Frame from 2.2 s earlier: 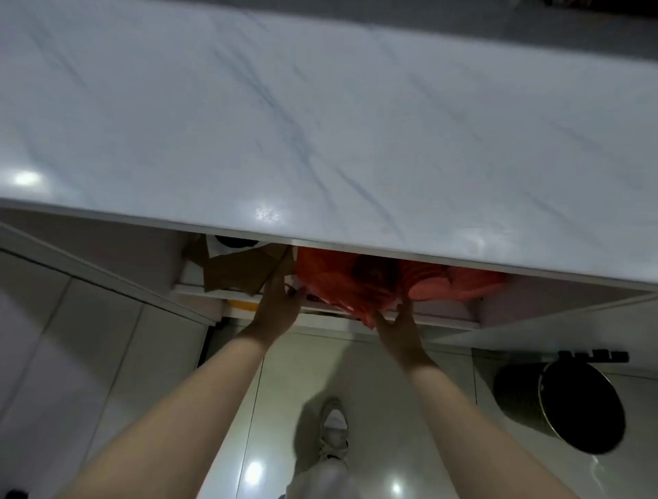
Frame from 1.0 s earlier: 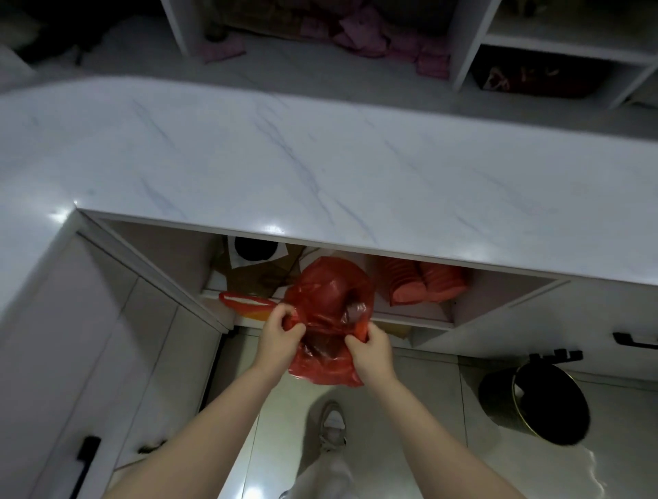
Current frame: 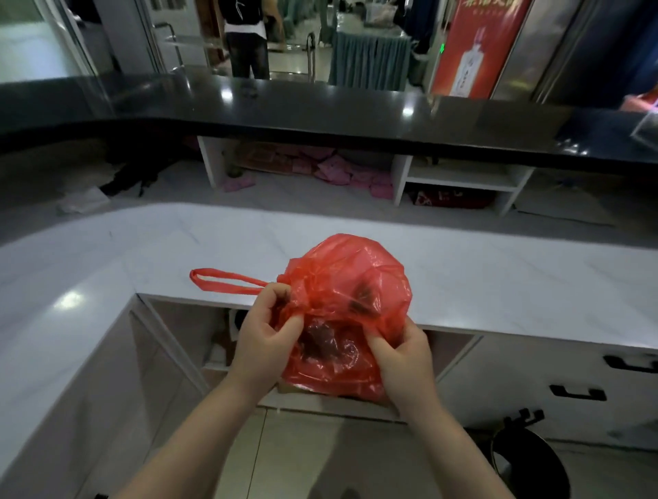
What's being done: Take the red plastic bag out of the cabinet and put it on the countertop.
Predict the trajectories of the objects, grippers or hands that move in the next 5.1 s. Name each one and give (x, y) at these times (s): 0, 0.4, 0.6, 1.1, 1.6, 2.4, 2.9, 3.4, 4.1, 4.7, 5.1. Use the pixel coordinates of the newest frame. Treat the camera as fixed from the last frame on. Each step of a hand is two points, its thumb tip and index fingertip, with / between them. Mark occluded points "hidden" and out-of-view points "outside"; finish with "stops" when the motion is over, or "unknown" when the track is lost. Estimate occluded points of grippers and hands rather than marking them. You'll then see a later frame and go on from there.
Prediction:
round red plastic bag: (344, 312) (410, 266) (422, 257) (432, 221) (437, 228) stops
long red plastic bag of cups: (393, 346) (393, 346) (393, 346) (393, 346) (393, 346) (393, 346) (393, 346) (392, 345) (381, 357) (328, 387) (248, 405)
left hand: (303, 308)/(305, 304) (395, 286)/(389, 264) (412, 293)/(406, 255) (429, 259)/(417, 238) (409, 275)/(396, 244) (366, 382)/(360, 356) (370, 363)/(362, 348) (380, 338)/(358, 339) (374, 355)/(357, 362) (323, 420)/(301, 427) (247, 457)/(219, 459)
right hand: (365, 325)/(362, 322) (431, 287)/(430, 276) (431, 289)/(437, 273) (442, 252)/(449, 237) (440, 278)/(460, 248) (411, 413)/(424, 377) (418, 371)/(425, 353) (402, 345)/(421, 338) (388, 369)/(396, 370) (349, 427)/(366, 413) (277, 467)/(303, 424)

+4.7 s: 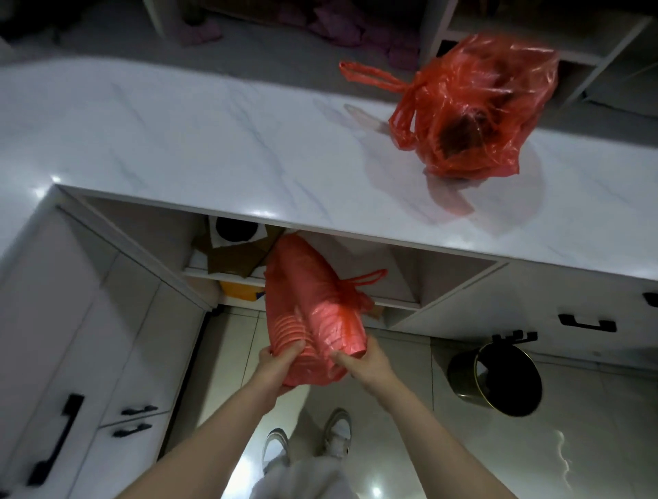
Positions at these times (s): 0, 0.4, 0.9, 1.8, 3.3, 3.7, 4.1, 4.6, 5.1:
long red plastic bag of cups: (311, 311) (196, 342) outside (239, 87) (272, 13) (281, 20) (293, 36) (298, 35) (298, 38)
left hand: (303, 344)/(281, 347) (201, 397)/(181, 384) outside/(20, 422) (232, 189)/(196, 168) (276, 1)/outside (306, 23)/(312, 19) (312, 32)/(312, 33) (308, 16)/(308, 30) outside/(295, 12)
right hand: (331, 355)/(353, 340) (239, 407)/(276, 357) (104, 497)/(185, 366) (281, 216)/(328, 177) (339, 16)/outside (310, 12)/(309, 3) (340, 55)/(318, 16) (328, 28)/(327, 28) (330, 13)/(320, 23)

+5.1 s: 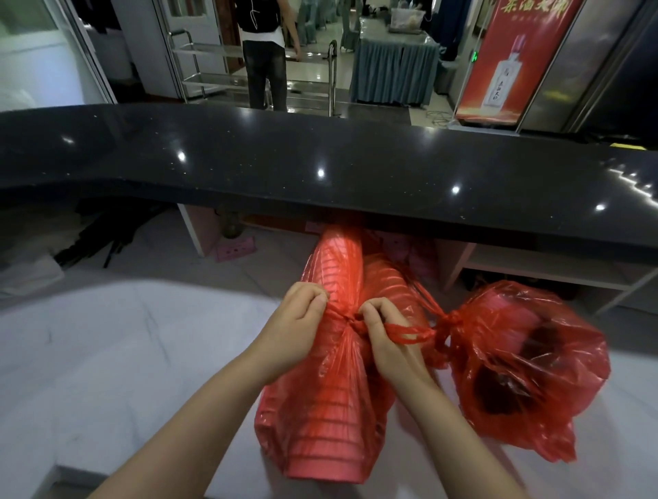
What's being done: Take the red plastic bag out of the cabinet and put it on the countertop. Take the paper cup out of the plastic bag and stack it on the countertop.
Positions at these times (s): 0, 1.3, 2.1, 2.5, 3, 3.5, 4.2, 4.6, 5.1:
long red plastic bag of cups: (337, 358) (333, 362) (334, 360) (320, 343) (310, 346) (284, 330) (283, 316) (295, 316) (287, 339)
left hand: (322, 295)/(331, 306) (348, 320)/(360, 312) (302, 273)/(294, 271) (223, 255)/(225, 259) (295, 310)/(311, 291) (259, 314)/(252, 299) (252, 325)/(282, 301) (212, 331)/(213, 316) (175, 340)/(163, 359)
right hand: (364, 304)/(355, 317) (361, 321)/(354, 324) (414, 321)/(413, 331) (440, 321)/(436, 327) (334, 341)/(342, 291) (354, 381)/(333, 314) (303, 328)/(285, 288) (315, 344)/(322, 310) (331, 314)/(333, 316)

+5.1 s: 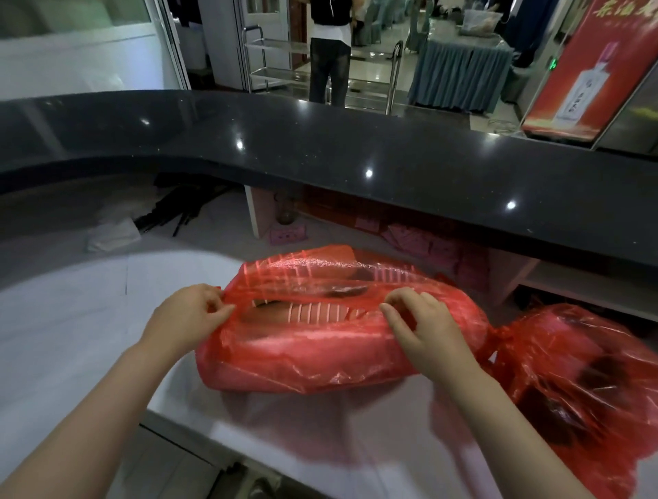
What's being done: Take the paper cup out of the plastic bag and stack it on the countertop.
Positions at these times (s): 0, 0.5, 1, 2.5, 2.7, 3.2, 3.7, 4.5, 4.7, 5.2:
long red plastic bag of cups: (334, 324) (334, 334) (334, 321) (342, 331) (344, 335) (346, 354) stops
stack of brown paper cups: (293, 271) (293, 271) (293, 271) (293, 271) (293, 271) (293, 271) (293, 271) (248, 269) (171, 263) outside
left hand: (232, 308)/(221, 323) (235, 304)/(241, 251) (291, 280)/(267, 221) (268, 322)/(263, 277) (268, 305)/(260, 280) (241, 323)/(250, 298) (255, 287)/(246, 265) (238, 277)/(227, 240) (165, 266)/(144, 223) outside
right hand: (382, 306)/(383, 308) (389, 328)/(402, 276) (399, 318)/(438, 256) (411, 304)/(397, 268) (420, 301)/(405, 274) unknown

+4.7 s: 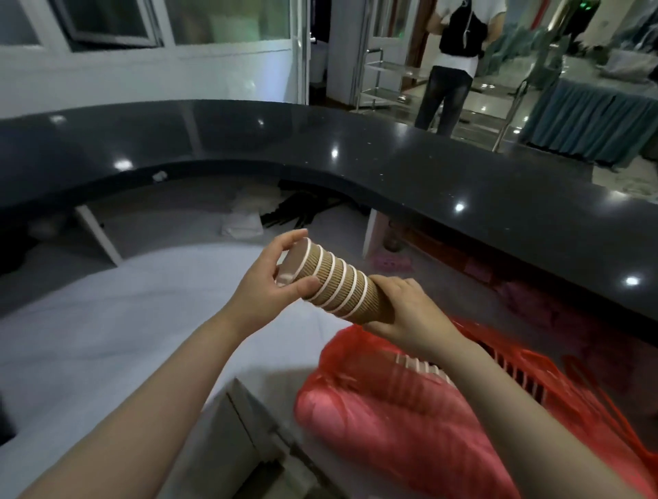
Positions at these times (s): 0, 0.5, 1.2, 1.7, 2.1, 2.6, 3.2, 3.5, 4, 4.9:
stack of brown paper cups: (335, 283) (141, 297) (6, 344) (25, 344) (8, 360) stops
stack of black paper cups: (509, 370) (509, 370) (509, 370) (509, 370) (509, 370) (509, 370) (474, 364) (489, 371) (484, 359) (480, 359)
left hand: (317, 280)/(307, 236) (121, 287)/(108, 237) outside outside (50, 307)/(56, 279) (269, 318)/(274, 303) (427, 346)/(432, 332) (450, 352)/(456, 334) (459, 361)/(458, 331) (457, 355)/(445, 341)
right hand: (362, 323)/(363, 277) (160, 340)/(170, 311) outside/(9, 339) outside/(16, 331) (105, 334)/(116, 295) (320, 325)/(320, 300) (528, 390)/(516, 372) (547, 403)/(536, 359) (533, 399)/(529, 361) (538, 394)/(531, 358)

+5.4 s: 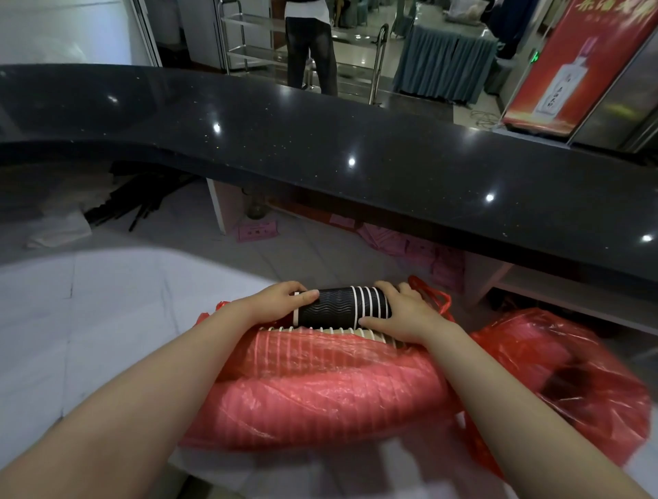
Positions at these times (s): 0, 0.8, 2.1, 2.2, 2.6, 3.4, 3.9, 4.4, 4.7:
stack of black paper cups: (342, 308) (332, 288) (253, 283) (255, 284) (237, 280) outside outside outside outside
left hand: (318, 292)/(309, 299) (314, 310)/(311, 272) (204, 293)/(196, 281) (209, 293)/(200, 280) (208, 290)/(204, 281) outside outside outside outside
right hand: (360, 320)/(372, 282) (348, 304)/(345, 263) (313, 262)/(346, 251) (311, 266)/(345, 251) (296, 256)/(302, 232) outside/(4, 254) outside outside outside

